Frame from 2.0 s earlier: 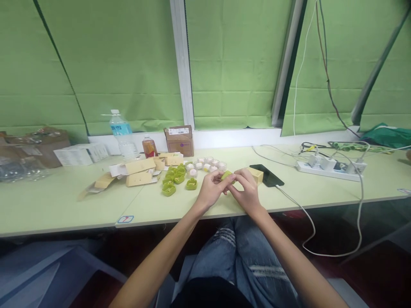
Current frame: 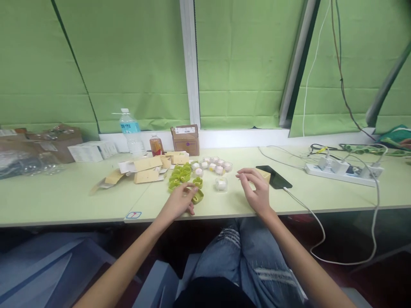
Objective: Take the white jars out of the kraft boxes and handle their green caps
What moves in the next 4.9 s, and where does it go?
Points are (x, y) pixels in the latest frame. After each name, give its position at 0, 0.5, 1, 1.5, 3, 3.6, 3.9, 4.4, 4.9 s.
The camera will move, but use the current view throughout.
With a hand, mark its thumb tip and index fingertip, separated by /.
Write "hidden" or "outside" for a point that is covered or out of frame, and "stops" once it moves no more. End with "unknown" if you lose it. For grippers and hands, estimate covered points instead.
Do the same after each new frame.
green plastic cap: (198, 197) (201, 187) (193, 185) (184, 182) stops
small kraft box: (263, 176) (263, 176) (256, 176) (273, 170) (255, 177) (262, 171) (263, 173) (257, 184) (252, 176)
green plastic cap: (173, 187) (173, 188) (164, 177) hidden hidden hidden hidden hidden hidden
left hand: (200, 187)/(196, 188) (209, 188)/(205, 180) (195, 177)/(192, 164) (263, 176)/(256, 162) (246, 181)/(253, 172) (255, 179)/(262, 172) (255, 179)/(258, 164) (245, 175)/(251, 181) (256, 175)/(256, 178)
right hand: (243, 177)/(237, 180) (249, 180)/(244, 180) (259, 184)/(262, 164) (263, 178)/(272, 144) (257, 186)/(250, 165) (260, 179)/(262, 163) (256, 189)/(259, 165) (263, 186)/(264, 190) (259, 178)/(258, 185)

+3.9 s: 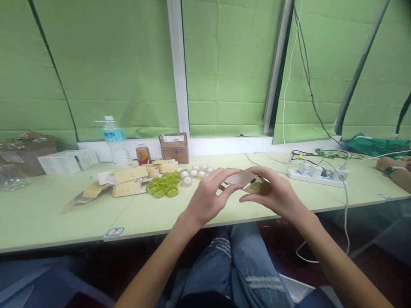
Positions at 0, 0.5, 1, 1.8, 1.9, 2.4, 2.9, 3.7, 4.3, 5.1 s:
small kraft box: (246, 181) (241, 191) (238, 184) (153, 160) (139, 153) (140, 177) (134, 174) stops
left hand: (240, 187)/(243, 172) (231, 183)/(237, 188) (241, 182)/(242, 185) (151, 163)/(160, 155) (127, 159)/(139, 146) (146, 185)/(137, 171) (139, 178)/(132, 166) (139, 177)/(132, 161) (138, 177)/(133, 163) (129, 175)/(127, 169)
right hand: (243, 196)/(244, 173) (248, 193)/(250, 197) (244, 186)/(244, 192) (255, 177)/(251, 170) (257, 174)/(254, 170) (246, 183)/(244, 184) (252, 188)/(257, 183) (304, 154)/(305, 151) (283, 169)/(283, 171) (291, 168)/(292, 173)

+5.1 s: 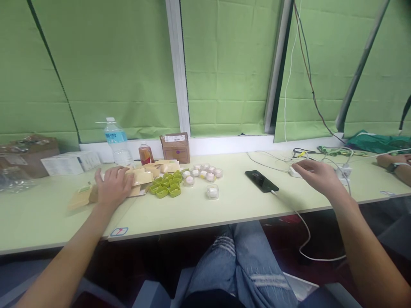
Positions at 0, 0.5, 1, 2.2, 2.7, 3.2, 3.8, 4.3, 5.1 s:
left hand: (131, 176)/(130, 170) (90, 179)/(96, 180) (95, 177)/(94, 176) (109, 175)/(108, 176) (109, 175)/(108, 177) (130, 177)/(123, 172) (142, 183)/(135, 171) (142, 183)/(134, 174) (139, 183)/(131, 174)
right hand: (294, 166)/(294, 171) (297, 175)/(296, 178) (284, 182)/(285, 179) (285, 183)/(286, 184) (286, 183)/(288, 182) unknown

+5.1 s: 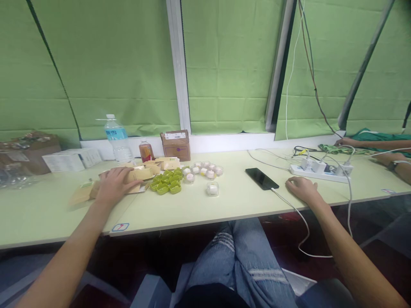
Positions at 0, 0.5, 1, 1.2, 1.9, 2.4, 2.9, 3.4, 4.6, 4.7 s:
green plastic cap: (175, 189) (175, 189) (175, 189) (175, 189) (188, 192) (210, 203) (213, 201) (217, 206) stops
small white jar: (213, 189) (213, 189) (213, 189) (213, 189) (213, 190) (205, 179) stops
left hand: (140, 180)/(131, 171) (142, 181)/(133, 168) (138, 175)/(133, 165) (158, 181)/(158, 175) (192, 199)/(191, 201) (218, 202)/(220, 205) (218, 206)/(214, 193) (219, 211)/(225, 197) (217, 211)/(221, 197) (217, 211)/(221, 197)
right hand: (288, 182)/(287, 183) (287, 182)/(287, 184) (293, 173)/(290, 172) (282, 161)/(277, 162) (212, 195)/(210, 193) (219, 208)/(213, 190) (222, 201)/(215, 195) (222, 205)/(221, 206) (222, 204)/(219, 211) (221, 204)/(219, 212)

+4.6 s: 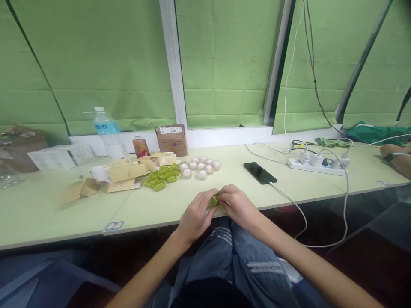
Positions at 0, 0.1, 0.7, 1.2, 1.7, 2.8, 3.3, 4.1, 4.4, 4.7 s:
green plastic cap: (215, 201) (214, 201) (213, 203) (215, 201) (212, 199) (213, 202) (212, 199) (211, 198) (209, 193) (207, 194)
left hand: (214, 206)/(219, 192) (214, 207)/(219, 193) (213, 207)/(217, 199) (213, 208)/(216, 208) (213, 207)/(211, 204) (212, 209)/(208, 210) (213, 206)/(203, 203) (214, 207)/(199, 203) (211, 201)/(203, 184) (211, 203)/(211, 186)
right hand: (219, 200)/(217, 207) (219, 199)/(216, 207) (217, 201)/(215, 212) (218, 201)/(215, 211) (215, 201)/(214, 205) (216, 202)/(215, 211) (216, 205)/(211, 202) (216, 200)/(210, 204) (222, 186)/(217, 182) (212, 199)/(211, 205)

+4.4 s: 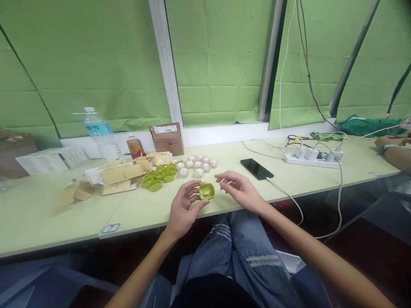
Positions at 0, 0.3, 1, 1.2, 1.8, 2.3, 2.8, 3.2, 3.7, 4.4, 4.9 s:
green plastic cap: (206, 192) (204, 193) (201, 198) (201, 197) (208, 206) (210, 207) (210, 202) (221, 180) (233, 171) stops
left hand: (208, 200)/(199, 183) (209, 202)/(208, 184) (210, 207)/(206, 189) (208, 206)/(205, 189) (218, 213)/(217, 197) (220, 216)/(219, 197) (222, 211)/(218, 192) (202, 178)/(200, 173) (208, 169)/(203, 167) (204, 159)/(206, 166) (216, 169)/(208, 167)
right hand: (219, 184)/(214, 180) (209, 198)/(208, 203) (210, 202)/(211, 213) (210, 202)/(209, 212) (211, 206)/(211, 213) (212, 205)/(214, 217) (213, 205)/(209, 211) (224, 184)/(223, 186) (235, 176)/(235, 176) (236, 174)/(236, 175) (237, 173)/(236, 174)

